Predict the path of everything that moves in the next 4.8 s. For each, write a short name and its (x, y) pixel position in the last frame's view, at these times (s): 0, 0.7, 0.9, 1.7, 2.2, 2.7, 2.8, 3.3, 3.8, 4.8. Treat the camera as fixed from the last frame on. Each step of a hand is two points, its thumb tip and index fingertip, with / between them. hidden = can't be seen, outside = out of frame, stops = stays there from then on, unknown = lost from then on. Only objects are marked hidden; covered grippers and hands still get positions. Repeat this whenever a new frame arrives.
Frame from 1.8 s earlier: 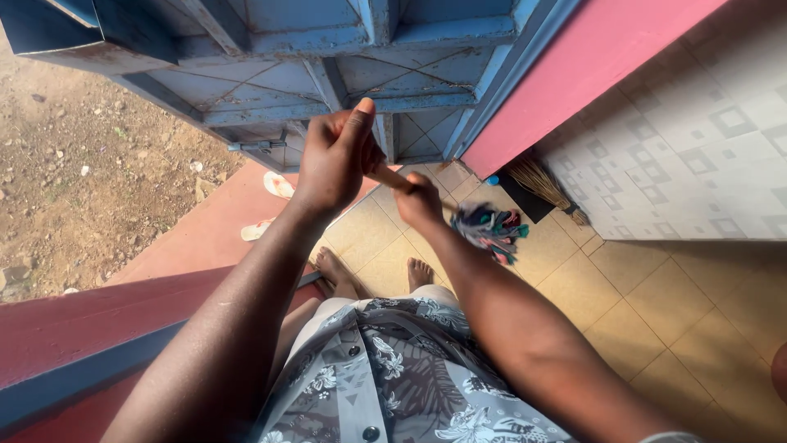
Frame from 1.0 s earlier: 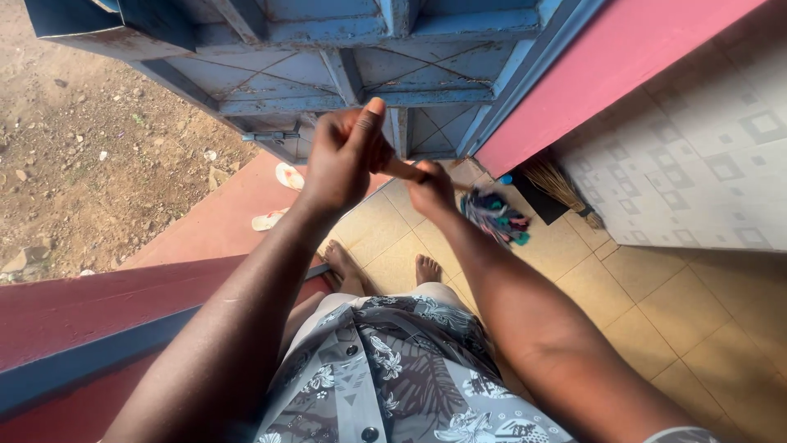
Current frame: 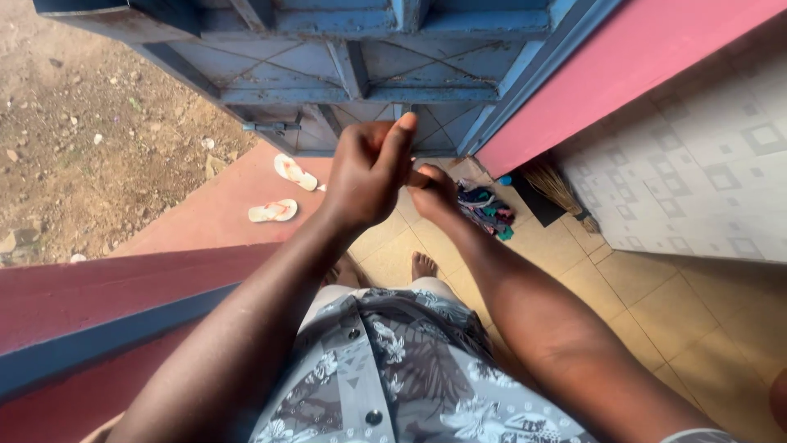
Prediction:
wooden-handled rag mop: (418, 180) (400, 171) (404, 177) (312, 173) (412, 160) (445, 179) (432, 166) (479, 224) (450, 182) (458, 209)
left hand: (406, 118)/(393, 168) (394, 79)/(385, 137) (395, 77)/(386, 133) (426, 117)/(410, 161) (410, 4)/(392, 133) (477, 69)/(449, 148) (437, 21)/(424, 102) (454, 136)/(444, 175) (442, 98)/(427, 147) (421, 129)/(418, 171)
right hand: (406, 178)/(410, 172) (388, 172)/(390, 164) (389, 181)/(396, 178) (346, 169)/(354, 168) (385, 163)/(398, 158) (422, 168)/(425, 173) (419, 171)/(423, 174) (480, 234)/(485, 235) (442, 185)/(449, 188) (451, 215)/(459, 215)

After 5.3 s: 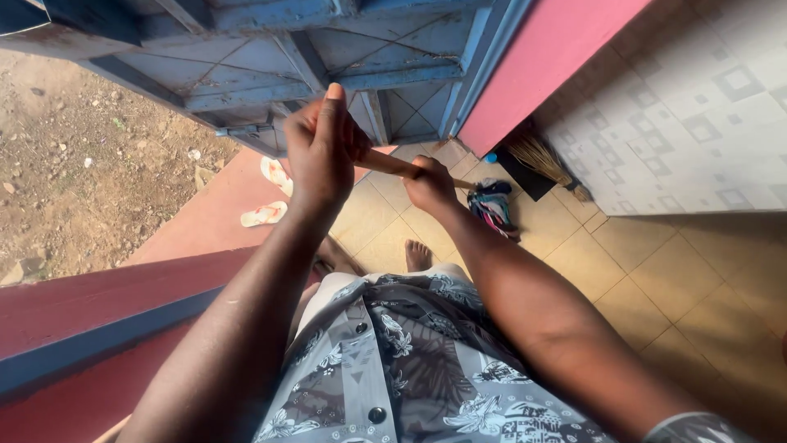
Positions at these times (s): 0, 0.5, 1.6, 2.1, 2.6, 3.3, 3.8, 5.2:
wooden-handled rag mop: (406, 170) (438, 186) (489, 196) (421, 173) (373, 140) (407, 176) (396, 158) (388, 156)
left hand: (332, 94)/(342, 138) (375, 126)/(377, 163) (467, 142)/(457, 180) (368, 65)/(367, 116) (361, 8)/(356, 76) (344, 70)/(341, 114) (330, 65)/(335, 116) (330, 80)/(337, 132)
right hand: (403, 176)/(414, 176) (433, 195)/(441, 191) (479, 201)/(486, 202) (407, 180)/(416, 181) (360, 153)/(361, 143) (403, 188)/(414, 187) (393, 169)/(403, 167) (391, 162)/(395, 160)

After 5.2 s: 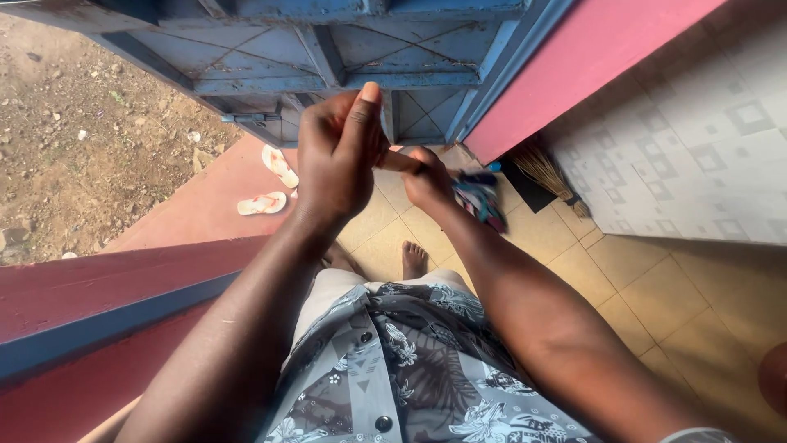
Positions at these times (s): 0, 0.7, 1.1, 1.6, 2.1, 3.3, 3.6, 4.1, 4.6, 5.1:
wooden-handled rag mop: (408, 165) (397, 193) (408, 213) (404, 187) (405, 195) (424, 191) (429, 194) (453, 210) (435, 212) (416, 181)
left hand: (370, 90)/(370, 142) (341, 94)/(344, 139) (362, 117)/(361, 160) (386, 127)/(371, 176) (352, 136)/(351, 180) (386, 124)/(382, 171) (386, 128)/(386, 172) (417, 145)/(415, 181) (383, 132)/(384, 175) (373, 87)/(374, 134)
right hand: (405, 168)/(409, 166) (394, 199)/(403, 194) (406, 220)/(414, 216) (398, 188)/(403, 186) (397, 194)/(407, 194) (411, 187)/(420, 190) (411, 194)/(423, 195) (441, 212)/(451, 212) (427, 212)/(438, 214) (411, 185)/(422, 188)

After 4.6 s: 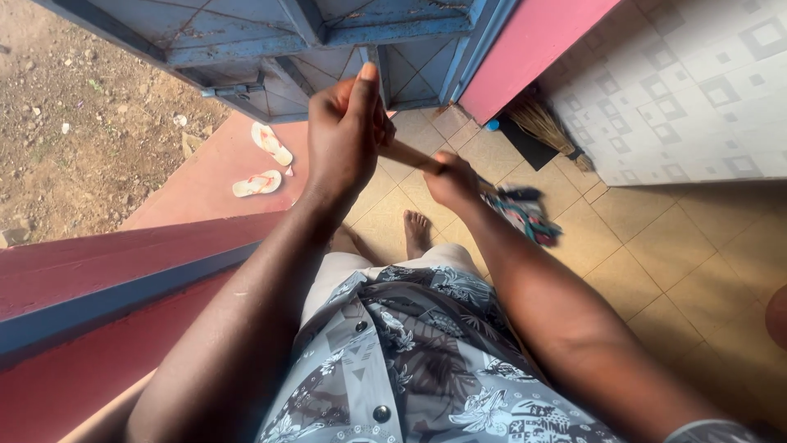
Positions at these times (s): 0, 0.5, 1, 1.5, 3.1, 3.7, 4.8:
wooden-handled rag mop: (430, 165) (408, 133) (430, 178) (416, 138) (523, 176) (550, 159) (589, 173)
left hand: (365, 69)/(371, 121) (348, 16)/(356, 75) (365, 77)/(365, 121) (406, 55)/(397, 115) (463, 125)/(467, 105) (559, 169)/(558, 155) (572, 188)/(561, 188)
right hand: (423, 170)/(434, 171) (404, 143)/(416, 144) (427, 182)/(438, 182) (401, 140)/(410, 139) (448, 50)/(435, 77) (635, 135)/(603, 146) (742, 85)/(692, 129)

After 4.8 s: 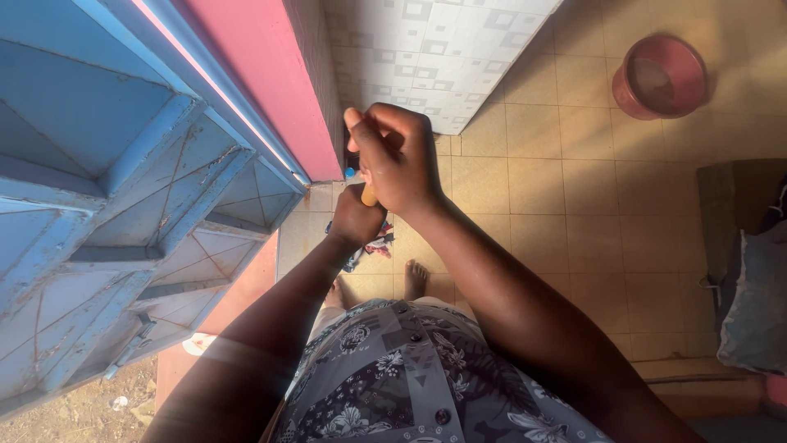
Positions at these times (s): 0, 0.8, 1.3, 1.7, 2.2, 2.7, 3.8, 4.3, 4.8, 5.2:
wooden-handled rag mop: (369, 196) (377, 249) (363, 235) (365, 189) (345, 193) (366, 245) (375, 203) (357, 205) (339, 208) (321, 203)
left hand: (388, 198)/(386, 202) (389, 198)/(380, 191) (388, 180)/(377, 158) (394, 186)/(384, 172) (375, 191)/(368, 179) (407, 196)/(402, 181) (395, 206)/(388, 207) (442, 198)/(441, 172) (367, 209)/(368, 204) (346, 212)/(340, 219)
right hand: (348, 117)/(361, 150) (328, 131)/(347, 163) (326, 139)/(350, 165) (340, 126)/(358, 156) (320, 147)/(330, 171) (330, 143)/(348, 173) (372, 149)/(376, 179) (360, 160)/(389, 182) (302, 145)/(316, 172) (354, 85)/(350, 122)

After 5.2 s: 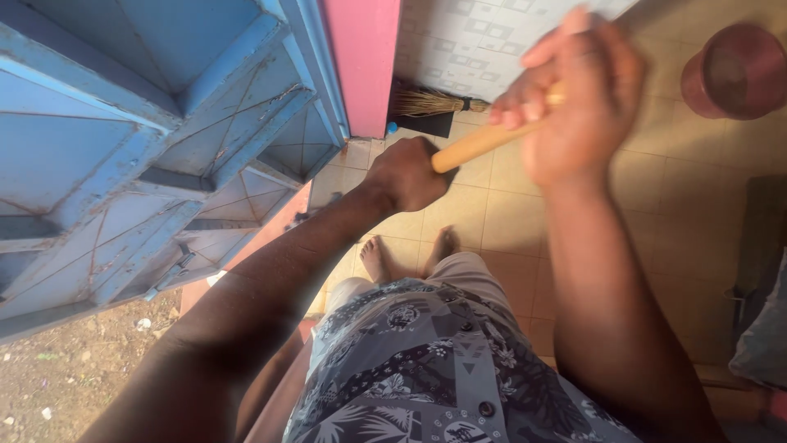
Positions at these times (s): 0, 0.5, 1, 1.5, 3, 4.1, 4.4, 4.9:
wooden-handled rag mop: (450, 156) (455, 140) (485, 135) (452, 142) (429, 139) (428, 153) (424, 160) (445, 159)
left hand: (453, 171)/(439, 177) (466, 148)/(468, 144) (503, 147)/(501, 129) (461, 148)/(453, 149) (435, 137)/(431, 146) (432, 156)/(430, 149) (433, 158)/(432, 154) (456, 164)/(449, 164)
right hand: (580, 21)/(548, 67) (464, 75)/(465, 114) (500, 54)/(498, 85) (468, 65)/(467, 95) (428, 78)/(432, 93) (431, 96)/(436, 126) (426, 119)/(432, 149) (444, 106)/(456, 136)

